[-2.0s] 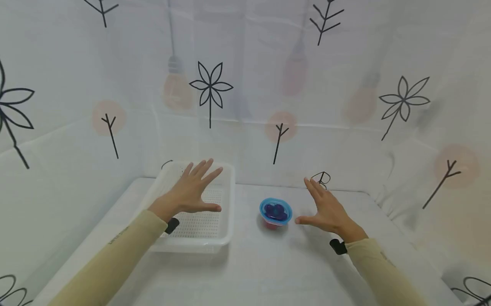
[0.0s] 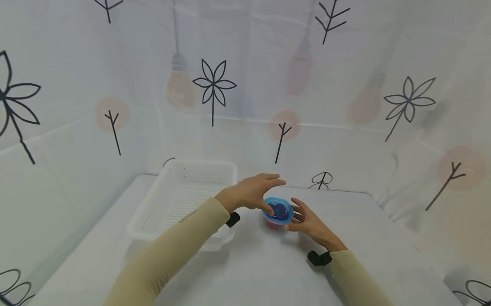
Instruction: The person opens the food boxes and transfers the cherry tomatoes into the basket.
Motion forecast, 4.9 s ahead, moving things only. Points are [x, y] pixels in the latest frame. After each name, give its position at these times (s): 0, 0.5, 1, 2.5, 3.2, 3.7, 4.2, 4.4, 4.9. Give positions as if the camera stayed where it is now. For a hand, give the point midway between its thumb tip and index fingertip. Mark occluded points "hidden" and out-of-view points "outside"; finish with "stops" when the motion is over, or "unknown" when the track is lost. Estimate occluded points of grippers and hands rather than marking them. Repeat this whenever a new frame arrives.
left hand: [287, 199] [292, 209] [291, 216] [290, 219] [289, 217] stops
right hand: [295, 212] [294, 215] [292, 215] [288, 211] stops

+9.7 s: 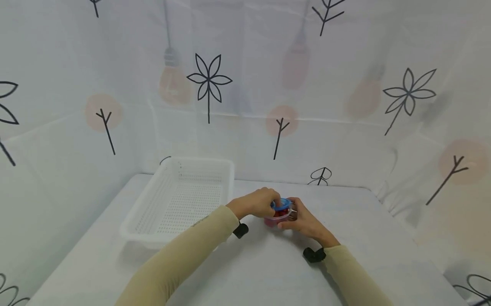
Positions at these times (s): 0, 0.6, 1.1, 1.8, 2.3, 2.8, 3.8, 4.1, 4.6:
blue plastic lid: [281, 204] [279, 201] [277, 198] [269, 193] [265, 191] [263, 185] [263, 185] [264, 188] [266, 194]
left hand: [282, 212] [281, 209] [282, 204] [277, 190] [271, 182] [266, 175] [269, 175] [270, 179] [273, 185]

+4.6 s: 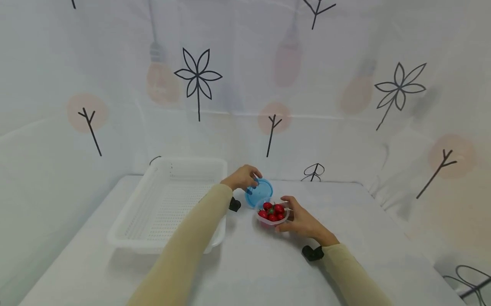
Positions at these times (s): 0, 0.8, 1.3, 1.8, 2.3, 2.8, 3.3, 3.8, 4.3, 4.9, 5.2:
blue plastic lid: [259, 193] [259, 193] [254, 203] stops
left hand: [266, 183] [269, 182] [269, 183] [272, 185] [283, 200] [278, 210] [277, 213] [277, 216] [280, 217] stops

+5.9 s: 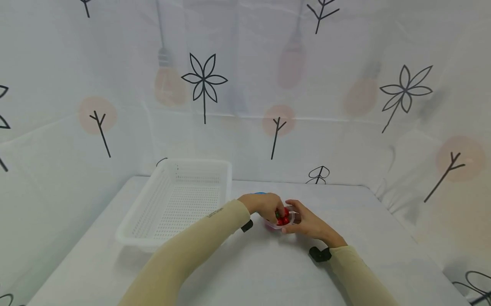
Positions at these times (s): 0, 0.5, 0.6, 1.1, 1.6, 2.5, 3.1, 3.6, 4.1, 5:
red cherry tomato: hidden hidden hidden hidden hidden [276, 214] [274, 204] [239, 185] [211, 188] [208, 200]
left hand: [287, 223] [285, 217] [285, 217] [284, 215] [286, 215] [286, 217] [280, 208] [246, 187] [216, 188] [214, 201]

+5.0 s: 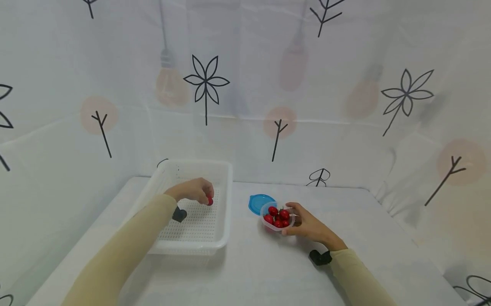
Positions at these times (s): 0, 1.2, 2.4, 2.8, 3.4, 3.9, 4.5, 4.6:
red cherry tomato: [209, 201] [203, 214] stops
left hand: [215, 202] [226, 195] [278, 204] [284, 214] [284, 221] [282, 227] stops

